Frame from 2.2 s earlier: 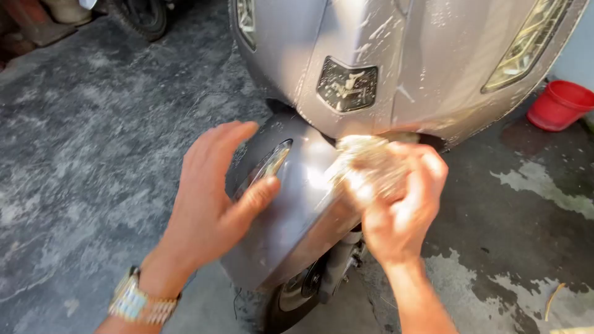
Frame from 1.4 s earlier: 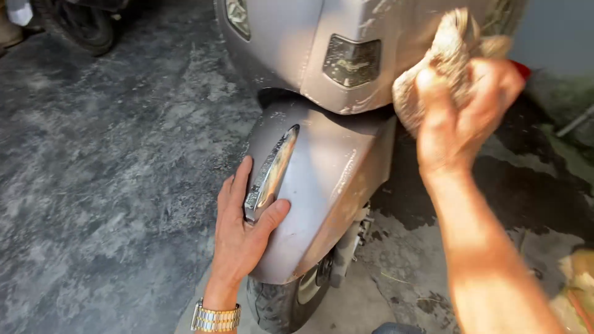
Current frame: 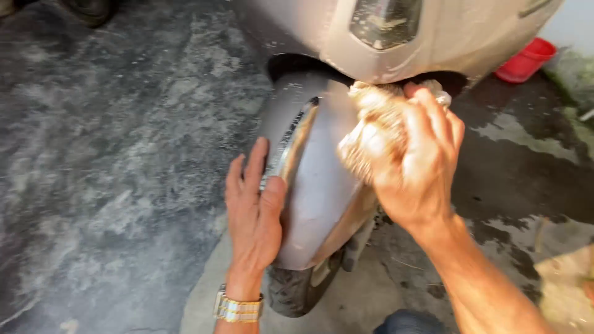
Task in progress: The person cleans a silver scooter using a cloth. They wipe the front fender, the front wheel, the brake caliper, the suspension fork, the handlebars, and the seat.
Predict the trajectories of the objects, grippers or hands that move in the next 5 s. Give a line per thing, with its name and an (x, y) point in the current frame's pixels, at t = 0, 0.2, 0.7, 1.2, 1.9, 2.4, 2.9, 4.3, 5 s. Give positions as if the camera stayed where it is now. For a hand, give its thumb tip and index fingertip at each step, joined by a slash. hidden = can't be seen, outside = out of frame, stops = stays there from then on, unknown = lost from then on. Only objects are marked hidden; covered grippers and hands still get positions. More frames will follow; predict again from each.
beige cleaning cloth: (379, 128) (360, 148) (349, 218) (376, 151) (424, 116) (383, 165) (395, 147) (344, 157) (289, 90)
left hand: (273, 180)/(261, 143) (242, 177)/(260, 148) (253, 179)/(264, 149) (267, 188)/(259, 152) (307, 198)/(267, 152) (299, 193)/(262, 151) (297, 188)/(259, 145) (389, 207)/(343, 131) (288, 76)/(290, 62)
right hand: (371, 132)/(386, 106) (331, 169)/(319, 163) (358, 273)/(334, 220) (357, 175)/(376, 139) (430, 105)/(420, 93) (379, 190)/(382, 148) (396, 161)/(419, 121) (351, 148)/(337, 91) (371, 168)/(405, 85)

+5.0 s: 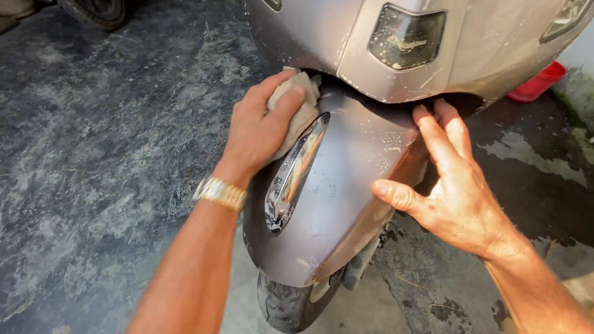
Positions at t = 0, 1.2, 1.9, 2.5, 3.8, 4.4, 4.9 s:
beige cleaning cloth: (297, 104) (257, 155) (297, 207) (330, 108) (434, 151) (421, 150) (400, 138)
left hand: (297, 90)/(298, 75) (274, 165)/(278, 137) (320, 235)/(314, 203) (355, 136)/(339, 94) (348, 180)/(320, 109) (310, 184)/(287, 141) (306, 188)/(284, 144)
right hand: (378, 188)/(415, 105) (386, 196)/(421, 112) (374, 196)/(418, 105) (366, 202)/(418, 114) (424, 176)/(434, 139) (397, 169)/(417, 141) (388, 163)/(396, 165)

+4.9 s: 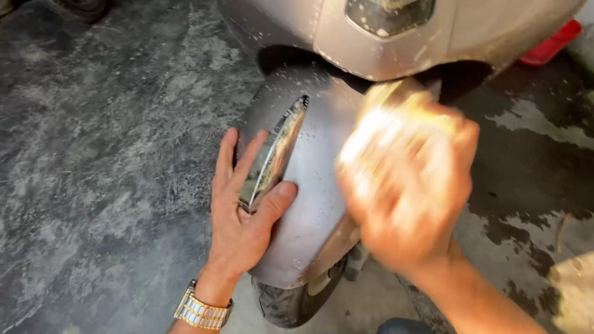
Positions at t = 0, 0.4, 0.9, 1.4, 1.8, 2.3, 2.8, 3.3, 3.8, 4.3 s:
beige cleaning cloth: (390, 125) (378, 131) (340, 235) (359, 136) (297, 223) (264, 134) (278, 83) (231, 221) (224, 126) (227, 168)
left hand: (289, 186)/(265, 136) (275, 187)/(260, 138) (279, 195)/(260, 139) (246, 196)/(257, 145) (207, 179)/(248, 144) (313, 285)/(298, 167) (269, 96)/(244, 82) (231, 222)/(230, 206) (224, 161)/(232, 155) (224, 179)/(231, 178)
right hand: (377, 157)/(384, 160) (352, 172)/(357, 161) (318, 256)/(313, 225) (324, 177)/(338, 164) (262, 252)/(271, 232) (287, 178)/(289, 96) (327, 162)/(392, 81) (354, 167)/(366, 109) (328, 157)/(344, 108) (341, 150)/(348, 111)

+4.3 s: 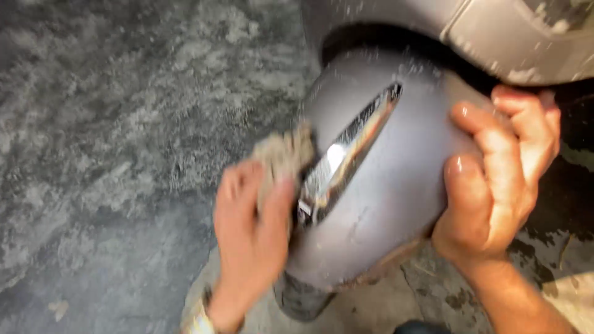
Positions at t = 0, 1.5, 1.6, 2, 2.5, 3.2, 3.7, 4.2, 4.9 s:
beige cleaning cloth: (283, 162) hidden hidden (448, 226) (426, 209) (391, 232) (362, 273) (386, 199) (391, 206)
left hand: (282, 176)/(282, 173) (357, 257)/(347, 234) (375, 257)/(363, 245) (445, 259)/(430, 286) (411, 241)/(409, 222) (357, 263)/(363, 250) (348, 286)/(351, 263) (344, 285)/(345, 263) (345, 278)/(337, 244)

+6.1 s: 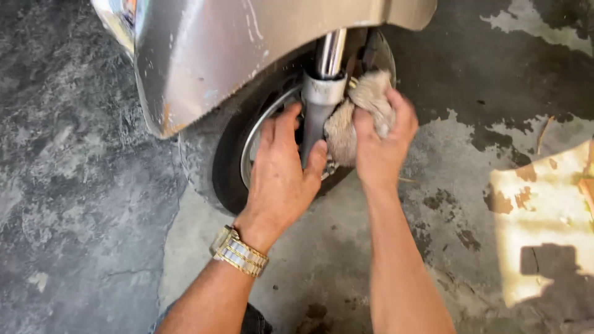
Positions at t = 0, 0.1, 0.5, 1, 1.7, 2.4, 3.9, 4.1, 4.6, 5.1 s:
beige cleaning cloth: (360, 113) (367, 120) (367, 118) (365, 117) (366, 146) (356, 148) (336, 163) (327, 179) (321, 177) (348, 88)
left hand: (321, 147)/(298, 106) (322, 146)/(299, 105) (329, 130)/(310, 107) (329, 122)/(308, 104) (333, 123)/(310, 100) (332, 126)/(309, 108) (317, 108)/(308, 110) (310, 104)/(310, 110) (306, 123)/(292, 101) (314, 134)/(293, 87)
right hand: (366, 118)/(386, 95) (369, 123)/(395, 101) (368, 106)/(393, 87) (365, 110)/(392, 87) (368, 142)/(393, 135) (373, 143)/(379, 135) (319, 169)/(333, 159) (313, 175)/(320, 167) (324, 177)/(341, 156) (343, 84)/(374, 76)

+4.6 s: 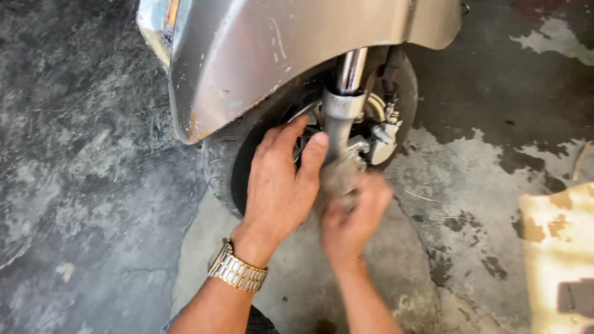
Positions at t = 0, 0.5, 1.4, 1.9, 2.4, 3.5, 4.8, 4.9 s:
beige cleaning cloth: (338, 184) (371, 95) (276, 129) (263, 131) hidden hidden hidden hidden
left hand: (325, 128)/(313, 106) (332, 139)/(315, 91) (215, 130)/(207, 115) (244, 141)/(212, 113) (284, 166)/(228, 122) (356, 169)/(325, 117) (357, 171)/(324, 122) (357, 171)/(324, 122)
right hand: (341, 185)/(360, 164) (365, 91)/(398, 84) (268, 142)/(296, 124) (252, 150)/(281, 130) (276, 205)/(289, 191) (372, 159)/(382, 158) (371, 171)/(388, 162) (382, 165)/(397, 152)

